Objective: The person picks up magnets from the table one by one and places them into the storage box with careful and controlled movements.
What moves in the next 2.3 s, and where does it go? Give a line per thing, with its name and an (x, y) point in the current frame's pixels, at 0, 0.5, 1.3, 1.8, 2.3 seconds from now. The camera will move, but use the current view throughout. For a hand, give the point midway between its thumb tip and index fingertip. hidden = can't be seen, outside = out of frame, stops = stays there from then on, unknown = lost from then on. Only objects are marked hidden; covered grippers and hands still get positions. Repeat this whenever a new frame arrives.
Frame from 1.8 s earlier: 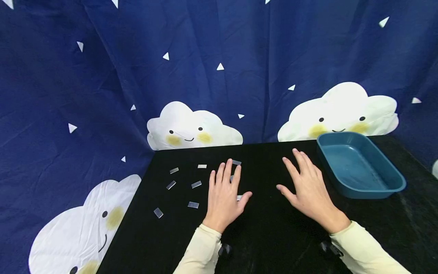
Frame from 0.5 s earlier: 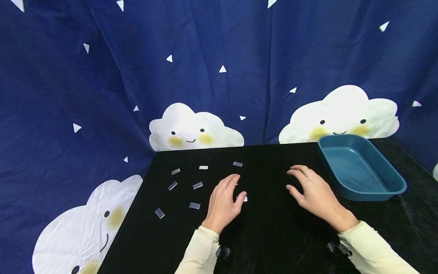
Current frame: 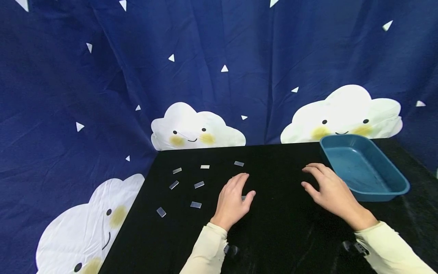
left hand: (253, 182) (264, 183) (282, 184) (291, 187) (296, 190)
right hand: (304, 178) (319, 173) (352, 166) (377, 159) (392, 157)

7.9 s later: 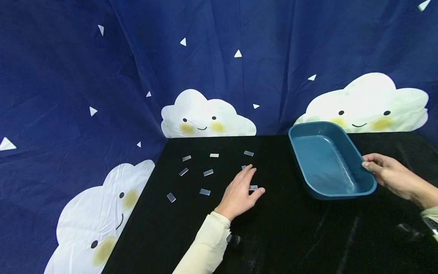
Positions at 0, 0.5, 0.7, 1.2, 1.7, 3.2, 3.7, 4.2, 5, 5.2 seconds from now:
blue plastic storage box: hidden (319, 167) (314, 170) (301, 176) (292, 180) stops
left hand: (261, 178) (254, 180) (251, 180) (247, 180) (245, 181) (247, 190) (246, 188) (244, 188) (235, 182) (224, 175)

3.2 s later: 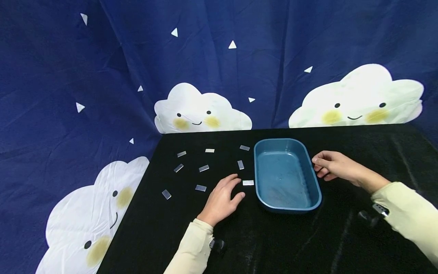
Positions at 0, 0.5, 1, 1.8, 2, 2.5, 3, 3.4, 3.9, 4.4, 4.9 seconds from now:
left hand: (244, 186) (242, 184) (240, 184) (231, 178) (220, 171) (190, 156) (178, 154) stops

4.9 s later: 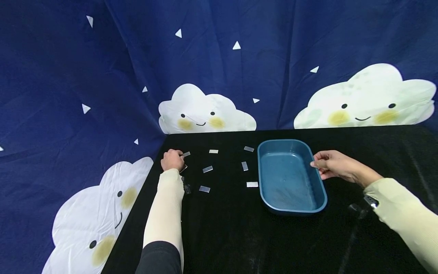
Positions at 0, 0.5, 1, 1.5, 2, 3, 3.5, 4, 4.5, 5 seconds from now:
small rectangular silver magnet: (186, 155) (185, 154) (186, 154) (185, 148) (190, 141) (222, 138) (245, 147) (264, 152) (284, 155) (293, 160)
left hand: (184, 155) (184, 157) (186, 156) (185, 151) (190, 143) (220, 140) (242, 148) (261, 153) (282, 154) (290, 159)

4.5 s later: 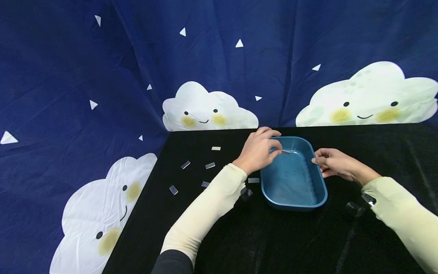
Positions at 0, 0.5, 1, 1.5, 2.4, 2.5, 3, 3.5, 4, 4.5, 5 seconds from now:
small rectangular silver magnet: (285, 151) (294, 156) (292, 160) (291, 163) (286, 175) stops
left hand: (283, 151) (291, 156) (290, 159) (290, 162) (291, 160) (291, 160) (291, 158) (286, 156) (274, 153) (249, 142) (225, 143)

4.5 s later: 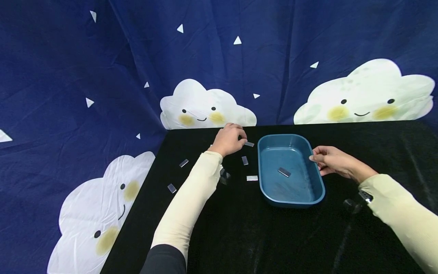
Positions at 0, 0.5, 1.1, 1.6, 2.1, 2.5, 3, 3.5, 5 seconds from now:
small rectangular silver magnet: (214, 146) (214, 146) (214, 146) (214, 146) (214, 146) (215, 147) (214, 147) (213, 145) (235, 131)
left hand: (248, 140) (224, 142) (206, 148) (211, 146) (214, 148) (213, 148) (213, 149) (212, 148) (232, 133)

